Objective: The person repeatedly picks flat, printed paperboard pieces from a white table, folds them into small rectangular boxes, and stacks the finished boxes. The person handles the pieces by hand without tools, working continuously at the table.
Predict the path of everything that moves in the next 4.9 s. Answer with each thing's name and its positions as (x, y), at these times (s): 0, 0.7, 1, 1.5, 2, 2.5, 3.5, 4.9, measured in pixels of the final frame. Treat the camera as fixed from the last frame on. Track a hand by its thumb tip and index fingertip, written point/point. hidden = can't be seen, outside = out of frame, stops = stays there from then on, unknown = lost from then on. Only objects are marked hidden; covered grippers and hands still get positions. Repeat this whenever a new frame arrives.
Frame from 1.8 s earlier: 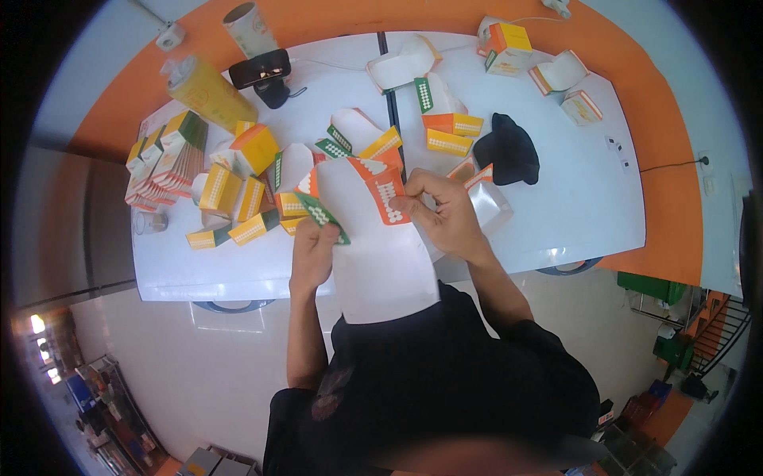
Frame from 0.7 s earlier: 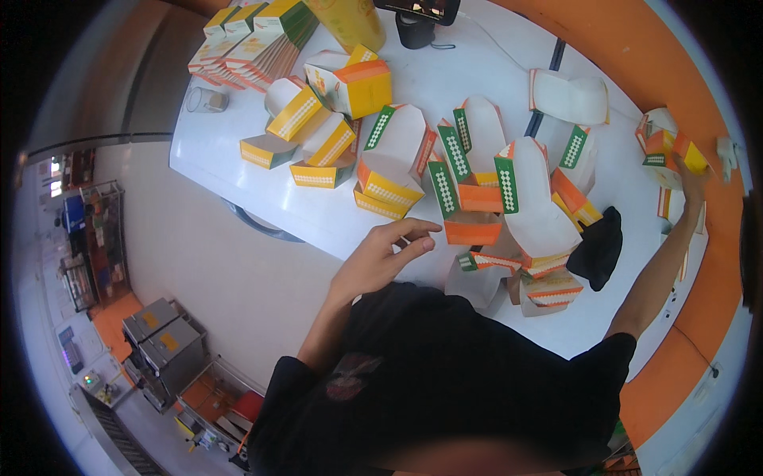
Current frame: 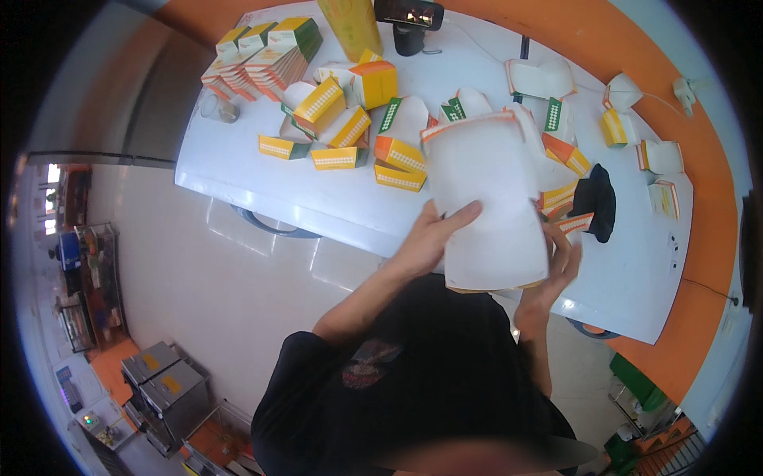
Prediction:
printed paperboard clamshell box: (486, 200) (420, 247) (373, 264) (331, 259) (340, 230) (360, 233) (403, 226) (412, 110)
left hand: (476, 206)/(479, 190) (399, 213)/(398, 179) (358, 213)/(393, 198) (351, 225)/(344, 216) (337, 172)/(337, 178) (361, 159)/(359, 165) (371, 218)/(359, 216) (344, 125)/(343, 127)
right hand: (534, 285)/(559, 221) (496, 242)/(473, 198) (488, 257)/(445, 207) (376, 233)/(389, 229) (388, 182)/(386, 190) (382, 177)/(386, 175) (419, 211)/(421, 224) (641, 165)/(649, 165)

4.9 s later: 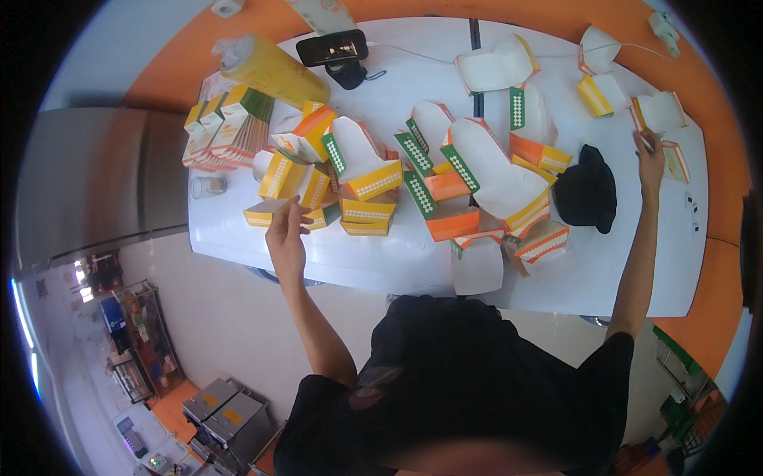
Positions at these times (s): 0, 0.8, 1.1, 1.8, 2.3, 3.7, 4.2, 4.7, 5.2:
printed paperboard clamshell box: (602, 95) (489, 211) (414, 271) (348, 292) (342, 289) (370, 276) (381, 266) (392, 138) (425, 106)
left hand: (295, 204)/(300, 198) (386, 215)/(400, 169) (397, 232)/(401, 212) (309, 263)/(327, 246) (316, 259)/(318, 258) (328, 249)/(329, 260) (355, 270)/(344, 272) (358, 148)/(358, 182) (323, 217)/(333, 226)
right hand: (636, 133)/(646, 129) (529, 298)/(519, 276) (442, 326)/(445, 278) (373, 273)/(365, 242) (342, 261)/(351, 257) (370, 262)/(377, 267) (393, 288)/(401, 285) (587, 181)/(594, 163) (523, 63)/(547, 46)

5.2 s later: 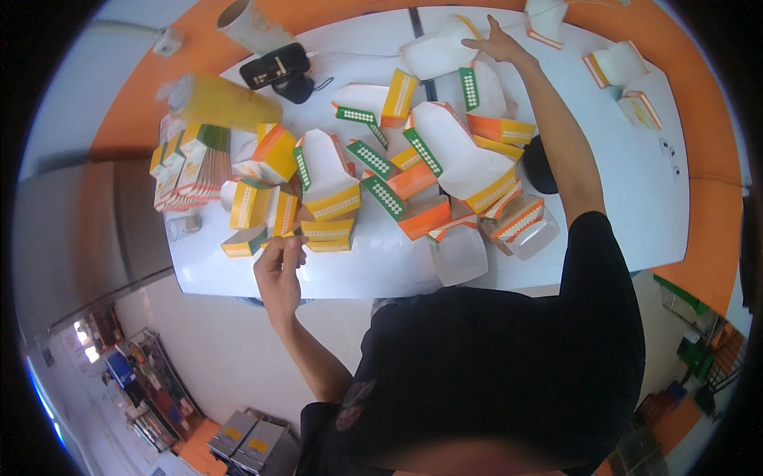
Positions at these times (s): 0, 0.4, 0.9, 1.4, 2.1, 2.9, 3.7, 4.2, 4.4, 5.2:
printed paperboard clamshell box: (441, 50) outside (371, 264) (327, 311) (312, 322) (318, 328) (352, 299) (378, 274) (399, 269) (326, 195)
left hand: (291, 236)/(304, 243) (363, 262)/(362, 241) (368, 281)/(361, 242) (283, 282)/(299, 258) (288, 289)/(297, 288) (299, 289)/(294, 297) (322, 278)/(325, 287) (344, 285)/(344, 286) (363, 281)/(358, 282) (293, 193)/(294, 210)
right hand: (468, 40)/(490, 18) outside (400, 345)/(473, 263) (345, 276)/(352, 250) (316, 305)/(325, 300) (318, 297)/(332, 307) (367, 274)/(378, 280) (391, 280)/(396, 275) (418, 286)/(428, 284) (637, 103)/(663, 95)

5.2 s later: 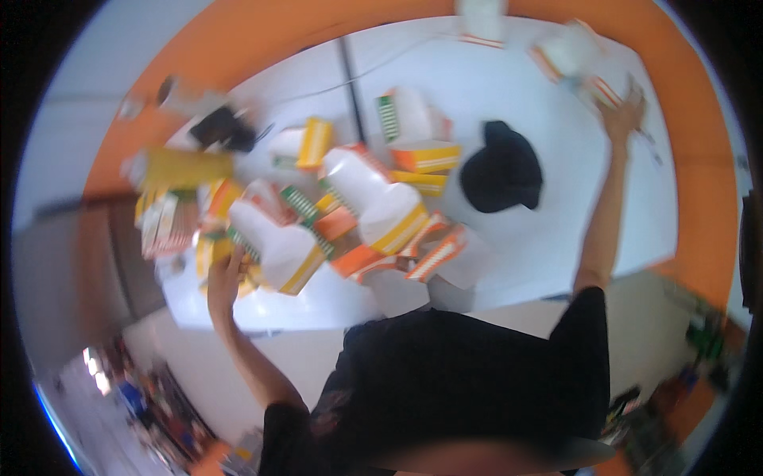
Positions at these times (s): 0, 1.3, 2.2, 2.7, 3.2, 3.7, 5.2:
printed paperboard clamshell box: (274, 242) (289, 245) stops
printed paperboard clamshell box: (602, 93) (321, 339) (260, 381) (254, 385) (252, 385) (280, 372) (323, 177)
left hand: (239, 248)/(246, 259) (295, 360)/(289, 313) (236, 370)/(242, 367) (240, 372)/(239, 372) (231, 364)/(238, 365) (267, 361)/(267, 350) (226, 331)/(237, 320)
right hand: (597, 93)/(626, 78) (338, 320)/(322, 290) (260, 373)/(272, 371) (252, 373)/(263, 377) (251, 378)/(260, 375) (280, 362)/(287, 352) (560, 74)/(569, 67)

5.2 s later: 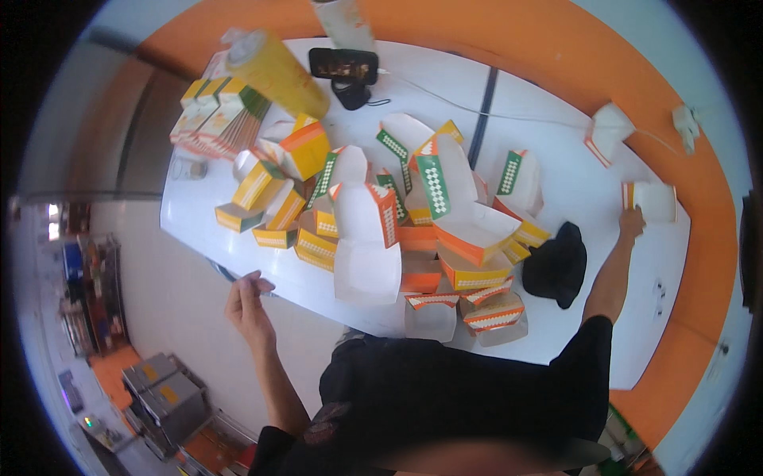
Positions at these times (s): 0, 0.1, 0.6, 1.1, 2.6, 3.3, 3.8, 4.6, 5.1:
printed paperboard clamshell box: (649, 201) (645, 200) (399, 383) (221, 401) (245, 421) (341, 357) (336, 196) (369, 237) hidden
printed paperboard clamshell box: hidden hidden (640, 199) (640, 199) (640, 199) (640, 199) (640, 199) (642, 204) (455, 433)
left hand: (244, 281)/(259, 274) (255, 277)/(272, 271) (345, 303)/(344, 236) (304, 330)/(297, 285) (300, 344)/(294, 344) (314, 305)/(316, 309) (319, 224)/(321, 230) (421, 255)/(423, 234) (470, 378)/(479, 359)
right hand: (628, 209)/(637, 207) (631, 209)/(636, 208) (494, 372)/(482, 364) (365, 318)/(352, 284) (315, 361)/(319, 363) (378, 360)/(383, 351) (542, 271)/(547, 246) (614, 230)/(614, 229) (451, 462)/(461, 437)

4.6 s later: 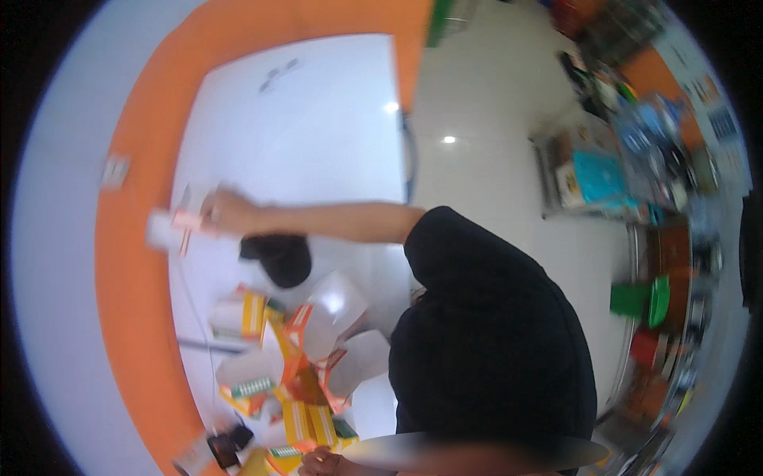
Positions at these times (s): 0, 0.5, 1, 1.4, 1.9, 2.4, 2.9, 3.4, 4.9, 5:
printed paperboard clamshell box: (175, 226) (432, 365) (475, 416) (491, 434) (486, 442) (429, 462) (383, 458) (343, 455) (284, 469) (284, 469)
printed paperboard clamshell box: (169, 234) (169, 234) (169, 234) (169, 234) (169, 234) (169, 234) (169, 234) (169, 234) (279, 400) (303, 437)
left hand: (280, 436)/(278, 422) (357, 377)/(351, 355) (417, 414)/(409, 391) (420, 431)/(403, 416) (423, 432)/(425, 426) (379, 444)/(392, 445) (345, 450)/(352, 444) (345, 440)/(334, 437) (370, 453)/(314, 464) (377, 456)/(315, 466)
right hand: (214, 228)/(216, 225) (433, 400)/(405, 388) (463, 374)/(440, 379) (482, 442)/(487, 422) (460, 422)/(471, 412) (386, 396)/(378, 391) (364, 402)/(355, 390) (334, 396)/(323, 395) (254, 380)/(235, 359) (294, 415)/(269, 395)

